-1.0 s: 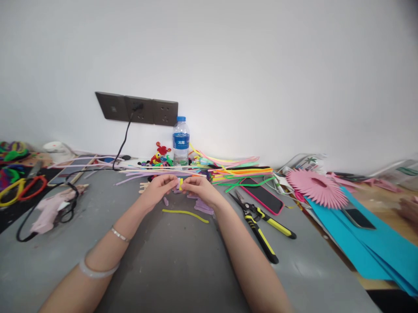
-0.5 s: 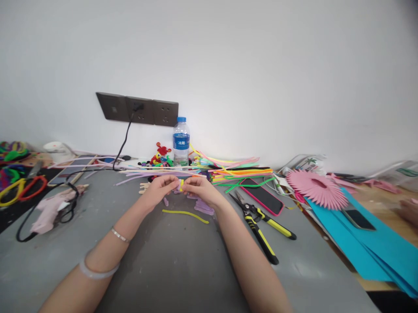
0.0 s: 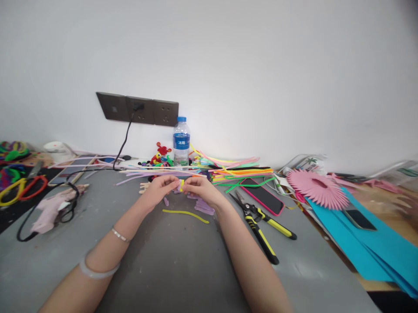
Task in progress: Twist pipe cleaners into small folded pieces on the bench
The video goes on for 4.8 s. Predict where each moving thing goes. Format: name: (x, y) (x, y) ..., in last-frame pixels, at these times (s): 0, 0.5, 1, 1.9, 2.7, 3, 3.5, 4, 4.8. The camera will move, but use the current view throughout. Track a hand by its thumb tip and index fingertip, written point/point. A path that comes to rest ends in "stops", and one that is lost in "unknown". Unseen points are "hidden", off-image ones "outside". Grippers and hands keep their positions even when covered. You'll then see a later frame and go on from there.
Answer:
short folded yellow pipe cleaner: (182, 185) (182, 186) (184, 194) (174, 184) (176, 179) (176, 179) (174, 178) (172, 179) (172, 183)
yellow pipe cleaner: (187, 213) (187, 213) (187, 213) (187, 213) (191, 197) (193, 198) (191, 197) (185, 184) (188, 185)
small folded purple pipe cleaner: (180, 185) (180, 186) (176, 189) (176, 197) stops
left hand: (182, 182)/(179, 188) (181, 183)/(179, 188) (181, 188)/(177, 194) (177, 183)/(174, 186) (177, 180)/(175, 177) (178, 180)/(174, 177) (176, 176)/(172, 173) (174, 175)/(166, 168) (177, 177)/(163, 180)
right hand: (181, 187)/(183, 190) (181, 188)/(183, 190) (183, 198)/(186, 199) (176, 199)/(177, 199) (180, 182)/(183, 186) (178, 182)/(183, 186) (176, 186)/(180, 185) (177, 185)/(178, 185) (181, 184)/(177, 188)

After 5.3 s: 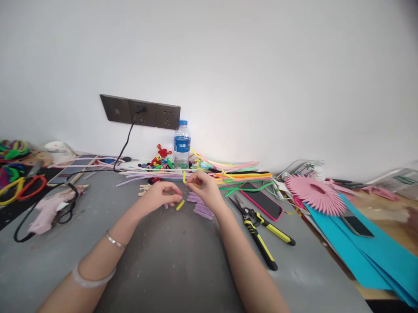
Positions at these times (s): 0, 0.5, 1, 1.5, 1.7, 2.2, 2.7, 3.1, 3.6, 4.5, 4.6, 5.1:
yellow pipe cleaner: (185, 179) (181, 183) (191, 177) (194, 175) (196, 178) (198, 181) (195, 178) (185, 192) (187, 182) (188, 185) (190, 185) (192, 183)
left hand: (184, 196)/(181, 194) (182, 187)/(179, 190) (180, 180)/(175, 182) (188, 187)/(181, 193) (190, 195)/(184, 202) (185, 188)/(183, 191) (182, 182)/(179, 187) (180, 180)/(178, 181) (181, 182)/(180, 186) (187, 198)/(184, 205) (187, 197)/(184, 204) (185, 194)/(186, 200)
right hand: (187, 183)/(189, 184) (182, 189)/(184, 190) (188, 180)/(187, 177) (189, 182)/(188, 181) (189, 189)/(190, 187) (188, 183)/(194, 182) (186, 181)/(191, 182) (183, 183)/(181, 191) (183, 183)/(180, 185) (185, 194)/(187, 191) (185, 191)/(187, 189) (185, 191)/(189, 188)

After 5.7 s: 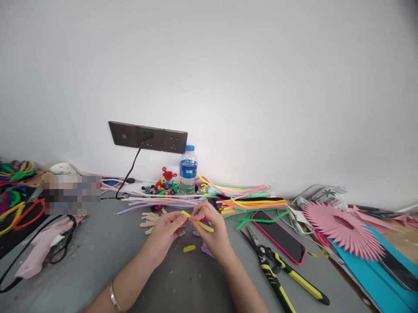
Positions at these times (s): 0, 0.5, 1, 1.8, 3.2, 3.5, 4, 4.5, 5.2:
yellow pipe cleaner: (197, 223) (193, 221) (193, 218) (196, 241) (193, 215) (192, 220) stops
left hand: (188, 214)/(189, 221) (185, 212)/(187, 218) (188, 215)/(188, 219) (199, 252)/(195, 256) (191, 224)/(189, 229) (190, 218)/(192, 226) (193, 221)/(191, 226) (194, 223)/(190, 229) (195, 227)/(194, 233)
right hand: (192, 219)/(196, 225) (188, 220)/(186, 223) (190, 219)/(189, 221) (198, 248)/(196, 239) (191, 218)/(194, 222) (194, 217)/(195, 220) (193, 217)/(196, 217) (193, 219)/(197, 218) (192, 221)/(198, 219)

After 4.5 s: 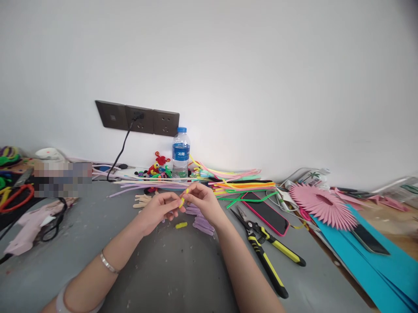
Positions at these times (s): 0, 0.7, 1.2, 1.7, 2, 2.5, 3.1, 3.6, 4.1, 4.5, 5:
yellow pipe cleaner: (184, 198) (184, 197) (185, 196) (184, 190) (179, 194) (175, 192) (184, 220) (185, 204) (180, 196) (179, 196) (182, 198)
left hand: (184, 200)/(181, 207) (186, 203)/(185, 210) (186, 205)/(186, 208) (182, 195)/(181, 200) (177, 194)/(177, 196) (179, 194)/(180, 198) (187, 224)/(187, 231) (184, 208)/(185, 213) (177, 199)/(179, 203) (177, 198)/(177, 202) (182, 210)/(180, 210)
right hand: (183, 195)/(187, 196) (182, 197)/(188, 197) (183, 195)/(188, 196) (184, 190)/(187, 195) (182, 196)/(179, 199) (182, 198)/(181, 200) (187, 224)/(183, 214) (181, 204)/(184, 205) (181, 197)/(181, 199) (181, 196)/(180, 200) (186, 198)/(186, 199)

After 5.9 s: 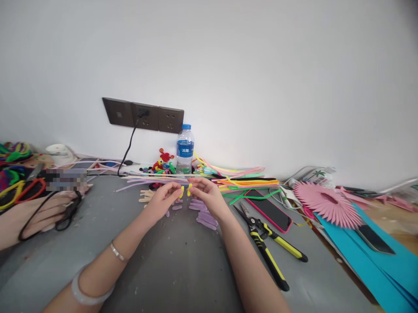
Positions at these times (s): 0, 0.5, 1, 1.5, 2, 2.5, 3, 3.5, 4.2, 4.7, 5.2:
short folded yellow pipe cleaner: (182, 191) (184, 191) (184, 192) (184, 192) (184, 192) (184, 193) (187, 192) (190, 187) (187, 187) (176, 218) (176, 218)
yellow pipe cleaner: (189, 190) (186, 192) (186, 192) (187, 192) (187, 192) (186, 193) (188, 194) (192, 190) (188, 190) (177, 220) (175, 222)
small folded purple pipe cleaner: (168, 213) (168, 213) (168, 213) (168, 213) (168, 213) (168, 213) (168, 213) (171, 211) (179, 211) hidden hidden
left hand: (184, 189)/(183, 192) (185, 190)/(184, 190) (185, 191)/(183, 190) (185, 192)/(184, 192) (185, 193)/(186, 194) (185, 194)/(185, 198) (173, 201)/(174, 200) (170, 211)/(170, 215) (178, 209)/(178, 210) stops
right hand: (189, 188)/(189, 184) (185, 192)/(186, 190) (186, 191)/(186, 189) (187, 191)/(186, 189) (186, 191)/(186, 189) (186, 191)/(186, 189) (188, 189)/(190, 189) (193, 185)/(196, 185) (190, 189)/(193, 188) (179, 217)/(181, 215) (180, 220)/(179, 219)

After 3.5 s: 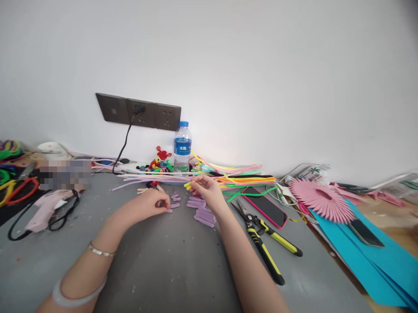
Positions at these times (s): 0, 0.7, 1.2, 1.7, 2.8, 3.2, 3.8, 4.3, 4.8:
short folded yellow pipe cleaner: (187, 185) (184, 186) (173, 216) stops
yellow pipe cleaner: (189, 188) (185, 188) (174, 218) stops
left hand: (167, 209)/(167, 213) (176, 208)/(175, 208) (176, 207)/(174, 211) (174, 207)/(175, 210) (170, 207)/(178, 204) (168, 205)/(175, 202) (152, 204)/(156, 194) (151, 188)/(152, 187) (152, 180)/(154, 170)
right hand: (190, 183)/(193, 183) (187, 187)/(190, 186) (177, 215)/(178, 213) (177, 218)/(176, 218) (182, 208)/(178, 209) (181, 208)/(179, 208) (189, 189)/(192, 189) (198, 180)/(199, 179) (202, 182)/(199, 176)

